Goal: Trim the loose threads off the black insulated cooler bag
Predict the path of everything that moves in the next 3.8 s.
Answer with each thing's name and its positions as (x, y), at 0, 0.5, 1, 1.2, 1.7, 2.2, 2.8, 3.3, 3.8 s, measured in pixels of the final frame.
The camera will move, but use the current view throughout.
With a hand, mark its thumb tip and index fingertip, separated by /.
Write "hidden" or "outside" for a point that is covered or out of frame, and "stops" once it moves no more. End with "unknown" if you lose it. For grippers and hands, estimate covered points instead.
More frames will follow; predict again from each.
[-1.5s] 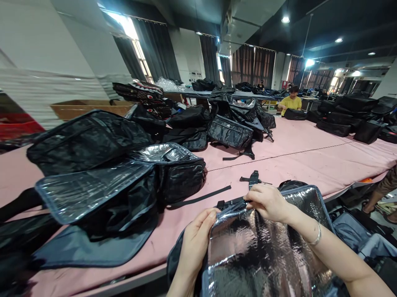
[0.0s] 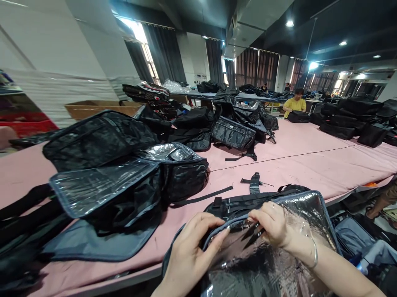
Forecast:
black foil-lined cooler bag: (257, 252) (261, 258) (256, 265) (254, 268) (250, 270) (252, 269) (251, 270) (243, 274) (239, 279)
red-handled thread snips: (256, 233) (258, 261) (254, 256) (256, 263) (252, 258) (252, 257) (252, 263) (250, 227) (240, 232)
left hand: (222, 234)/(222, 227) (231, 250)/(244, 232) (224, 227)/(223, 239) (212, 226)/(212, 238) (214, 211)/(217, 218) (225, 243)/(244, 234) (218, 241)/(223, 250) (210, 255)/(218, 257) (206, 261)/(217, 262)
right hand: (256, 220)/(249, 220) (259, 241)/(250, 237) (255, 235)/(248, 232) (255, 238)/(248, 235) (252, 237)/(245, 235) (252, 237)/(246, 237) (251, 240)/(246, 238) (251, 234)/(248, 229) (236, 240)/(245, 237)

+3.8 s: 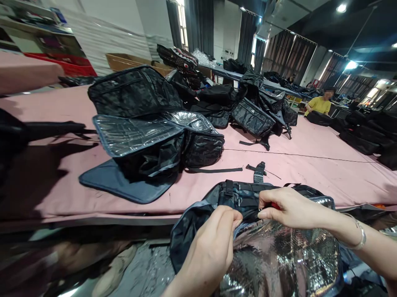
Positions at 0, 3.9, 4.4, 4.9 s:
black foil-lined cooler bag: (261, 247) (260, 214) (256, 218) (258, 227)
red-handled thread snips: (264, 209) (310, 206) (310, 207) (277, 217)
left hand: (232, 223)/(240, 227) (236, 186)/(230, 188) (234, 190)/(229, 184) (234, 212)/(227, 203)
right hand: (259, 215)/(267, 214) (302, 204)/(302, 201) (302, 205)/(303, 203) (268, 212)/(264, 224)

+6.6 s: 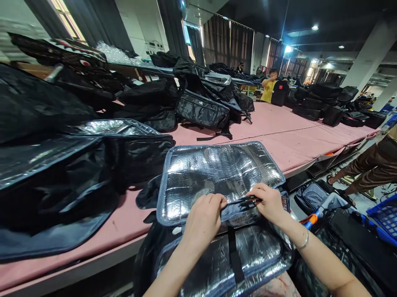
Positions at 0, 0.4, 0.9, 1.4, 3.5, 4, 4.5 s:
black foil-lined cooler bag: (220, 224) (218, 229) (217, 233) (221, 228) (208, 206) (206, 207) (213, 215)
red-handled thread snips: (253, 199) (246, 194) (252, 219) (254, 217) (294, 226) (289, 224) (287, 225)
left hand: (222, 201)/(223, 206) (218, 207)/(222, 206) (213, 229)/(221, 225) (164, 224)/(155, 225) unknown
right hand: (258, 198)/(246, 196) (248, 193)/(243, 196) (255, 211)/(247, 211) (254, 211)/(246, 210) (283, 229)/(283, 218) (277, 229)/(279, 215) (276, 227)/(278, 214)

